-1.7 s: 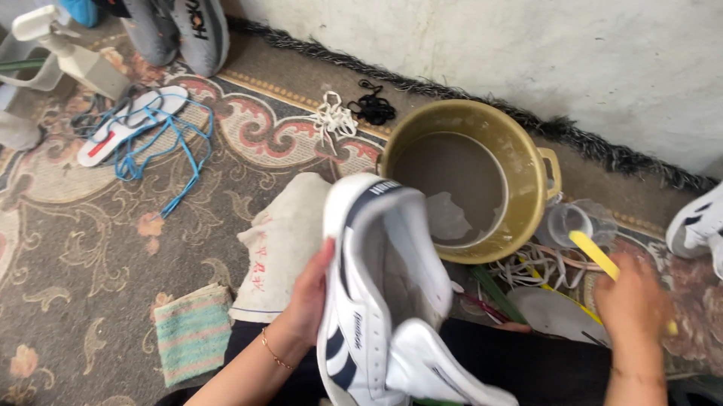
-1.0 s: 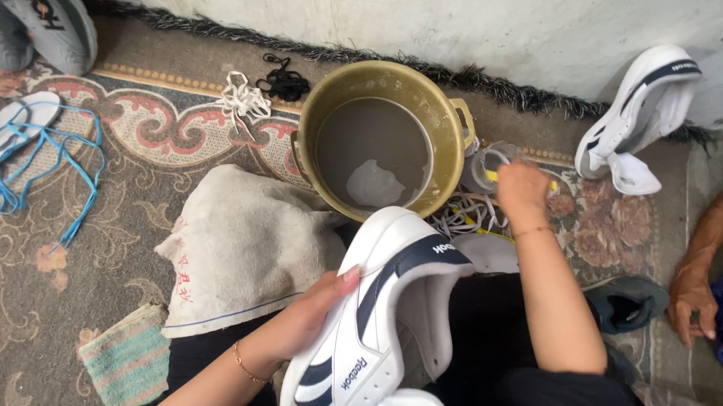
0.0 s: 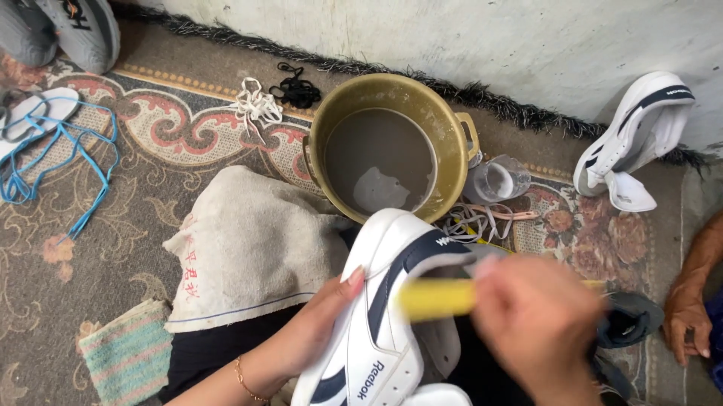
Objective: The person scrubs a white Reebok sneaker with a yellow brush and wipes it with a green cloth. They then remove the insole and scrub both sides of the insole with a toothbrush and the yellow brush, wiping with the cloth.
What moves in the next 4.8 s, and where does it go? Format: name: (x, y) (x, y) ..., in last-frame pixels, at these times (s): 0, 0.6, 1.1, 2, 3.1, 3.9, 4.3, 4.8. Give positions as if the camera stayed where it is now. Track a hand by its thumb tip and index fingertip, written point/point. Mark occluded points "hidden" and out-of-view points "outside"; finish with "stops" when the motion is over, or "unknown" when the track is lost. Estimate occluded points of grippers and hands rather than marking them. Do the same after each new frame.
yellow brush: (491, 295) (502, 278) (469, 321) (484, 302) (488, 329) (507, 318) (474, 340) (487, 295)
left hand: (361, 271)/(407, 286) (367, 283)/(404, 291) (360, 278)/(400, 292) (362, 281)/(401, 298) (360, 272)/(405, 282) (355, 266)/(399, 275) (355, 267)/(398, 279) (356, 266)/(402, 272)
right hand: (482, 269)/(502, 312) (493, 258)/(505, 302) (474, 288)/(490, 325) (492, 284)/(490, 312) (484, 313)/(496, 338) (443, 314)/(465, 336) (433, 302)/(459, 345) (434, 298)/(452, 318)

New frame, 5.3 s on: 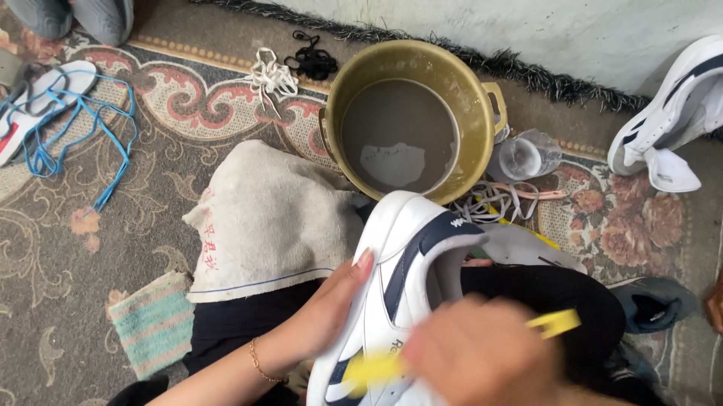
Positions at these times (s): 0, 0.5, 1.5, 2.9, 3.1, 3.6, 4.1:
white Reebok sneaker with navy stripes: (390, 304) (278, 218) (188, 180) (221, 201) (229, 204) (259, 230) (260, 236)
yellow brush: (458, 348) (457, 269) (217, 289) (295, 219) (340, 243) (500, 248) (397, 315)
green cloth: hidden (394, 313) (279, 202) (314, 219) (332, 239) (412, 264) (388, 326)
left hand: (373, 252)/(416, 263) (201, 204)/(244, 161) (120, 218)/(157, 158) (146, 244)/(168, 167) (158, 240)/(182, 179) (158, 212)/(210, 171) (166, 222)/(219, 178)
right hand: (423, 315)/(443, 344) (437, 279)/(454, 270) (243, 254)/(229, 255) (300, 207)/(304, 202) (349, 233)/(340, 227) (452, 250)/(449, 239) (401, 316)/(387, 305)

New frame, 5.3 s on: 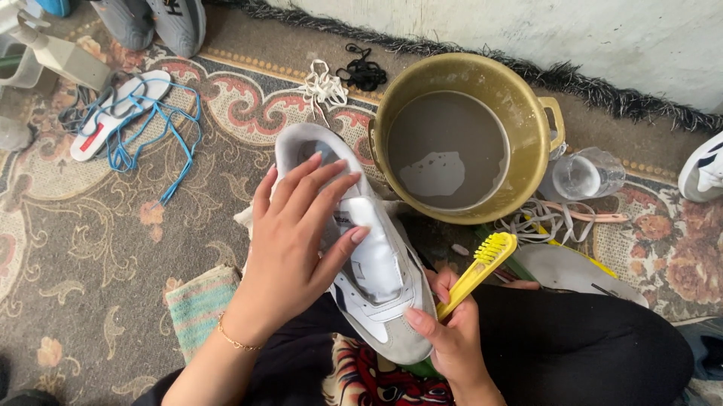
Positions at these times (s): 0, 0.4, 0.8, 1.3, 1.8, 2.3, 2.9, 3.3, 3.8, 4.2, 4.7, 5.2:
white Reebok sneaker with navy stripes: (356, 248) (369, 235) (353, 259) (353, 249) (350, 256) (276, 93) (258, 108) stops
yellow brush: (472, 277) (483, 268) (433, 249) (660, 248) hidden hidden (634, 271) stops
white insole with teal underside: (576, 274) (576, 274) (576, 274) (576, 274) (576, 274) (571, 289) (689, 215) (516, 163) (420, 157) (409, 170) (414, 183) (432, 202)
dark red toothbrush: (485, 264) (485, 264) (485, 264) (485, 264) (485, 264) (485, 264) (485, 264) (485, 264) (485, 264) (470, 270) (494, 253) (470, 217)
left hand: (364, 231)/(357, 185) (374, 278)/(368, 250) (420, 328)/(445, 300) (379, 329)/(380, 278) (319, 272)/(321, 266) (280, 108)/(261, 100) (311, 148)/(309, 120) (436, 236)/(439, 184) (396, 186)/(418, 167) (373, 171)/(425, 180) (390, 184)/(422, 173) (408, 249)/(434, 190)
right hand: (410, 313)/(445, 305) (425, 297)/(457, 293) (413, 280)/(424, 274) (640, 258)/(660, 283) (573, 262)/(581, 254) (570, 279)/(568, 271) (661, 264)/(686, 258) (506, 207)/(506, 199) (513, 218)/(506, 216) (472, 281)/(473, 281) (484, 253)/(473, 242) (460, 218)/(454, 237)

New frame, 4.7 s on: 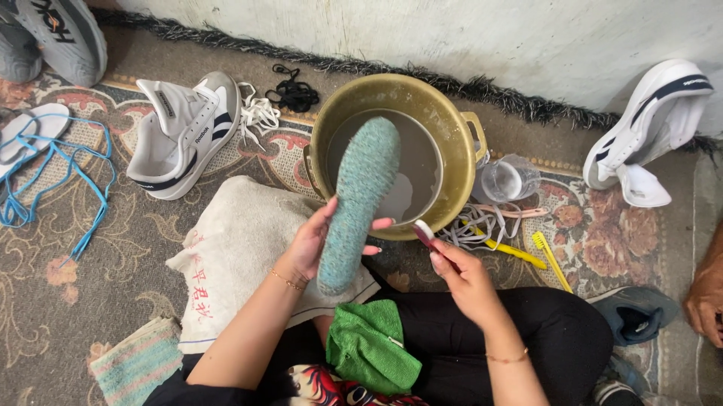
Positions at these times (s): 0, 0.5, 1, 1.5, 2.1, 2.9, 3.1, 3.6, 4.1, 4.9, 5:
white insole with teal underside: (358, 204) (375, 221) (380, 219) (392, 214) (397, 228) (397, 229) (396, 231) (407, 237) (413, 249) (328, 165) (307, 157)
dark red toothbrush: (443, 254) (416, 225) (408, 210) (444, 195) (412, 228) (393, 220) (417, 210) (474, 196) (460, 204) (407, 234) (408, 229)
left hand: (337, 200)/(368, 185) (363, 261)/(381, 198) (360, 256)/(372, 202) (365, 259)/(389, 197) (375, 275)/(394, 213) (375, 274)/(389, 213) (376, 270)/(393, 209) (364, 281)/(405, 228) (364, 285)/(413, 243) (318, 182)/(298, 149) (301, 176)/(282, 145)
right hand: (434, 254)/(423, 245) (408, 226)/(405, 243) (392, 219)/(399, 230) (438, 195)/(427, 209) (388, 222)/(391, 225) (384, 225)/(384, 225) (400, 218)/(399, 220) (449, 196)/(451, 193) (441, 207)/(440, 207) (379, 237)/(390, 243) (395, 230)/(395, 251)

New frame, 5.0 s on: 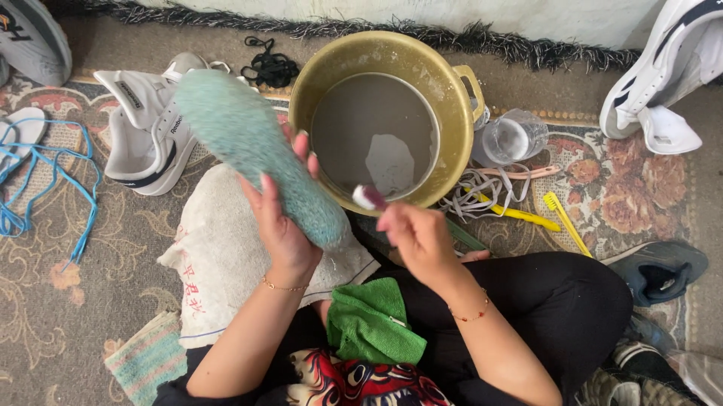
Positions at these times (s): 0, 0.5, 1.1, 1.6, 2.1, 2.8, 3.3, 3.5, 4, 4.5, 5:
white insole with teal underside: (260, 156) (240, 122) (282, 138) (293, 144) (313, 156) (312, 164) (302, 160) (304, 168) (292, 155) (293, 163) (306, 175)
dark red toothbrush: (393, 217) (368, 237) (359, 236) (382, 215) (372, 230) (361, 253) (358, 255) (376, 213) (353, 268) (397, 196) (380, 240)
left hand: (265, 174)/(243, 140) (244, 162)/(243, 125) (261, 150)/(255, 128) (280, 152)/(284, 120) (293, 160)/(312, 131) (294, 160)/(307, 127) (284, 162)/(297, 133) (282, 167)/(299, 137) (276, 170)/(283, 132) (279, 178)/(287, 136) (290, 160)/(290, 150)
right hand: (379, 220)/(382, 241) (374, 238)/(372, 238) (350, 240)/(364, 233) (369, 221)/(378, 226) (359, 245)/(373, 237) (355, 261)/(368, 248) (356, 259)/(372, 248) (369, 231)/(383, 229) (344, 268)/(368, 266) (379, 207)/(391, 221) (357, 251)/(371, 251)

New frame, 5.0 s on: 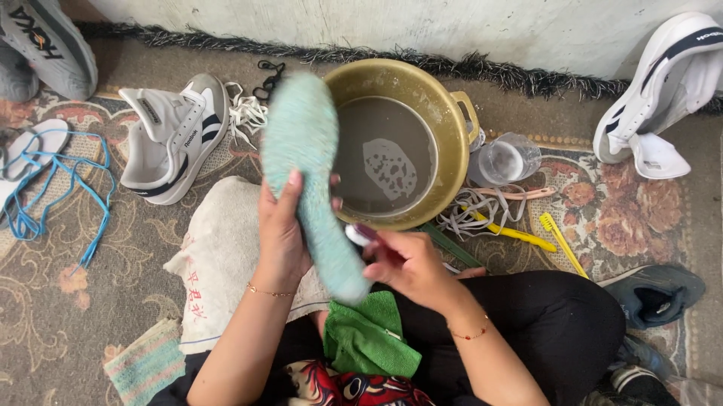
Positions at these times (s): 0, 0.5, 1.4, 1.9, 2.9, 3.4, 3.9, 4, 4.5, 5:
white insole with teal underside: (313, 186) (346, 218) (355, 240) (365, 256) (394, 212) (333, 212) (330, 217) (328, 216) (344, 220) (352, 205)
dark red toothbrush: (382, 249) (425, 204) (436, 213) (440, 193) (456, 205) (501, 222) (502, 256) stops
dark green brush: (452, 248) (452, 248) (452, 248) (452, 248) (452, 248) (452, 248) (438, 239) (442, 237) (558, 206) (528, 204)
left hand: (299, 172)/(300, 163) (346, 203)/(349, 178) (358, 235)/(352, 179) (373, 251)/(380, 201) (403, 281)/(363, 170) (312, 199)/(364, 198) (308, 202)/(363, 204) (307, 202)/(360, 202) (318, 214)/(372, 209) (333, 229)/(367, 203)
right hand: (359, 259)/(372, 260) (413, 210)/(424, 214) (431, 212)/(441, 230) (426, 206)/(440, 221) (430, 197)/(431, 194) (485, 231)/(496, 225) (435, 240)/(434, 235) (450, 241)/(449, 235) (551, 190)/(536, 184) (537, 210)/(531, 183)

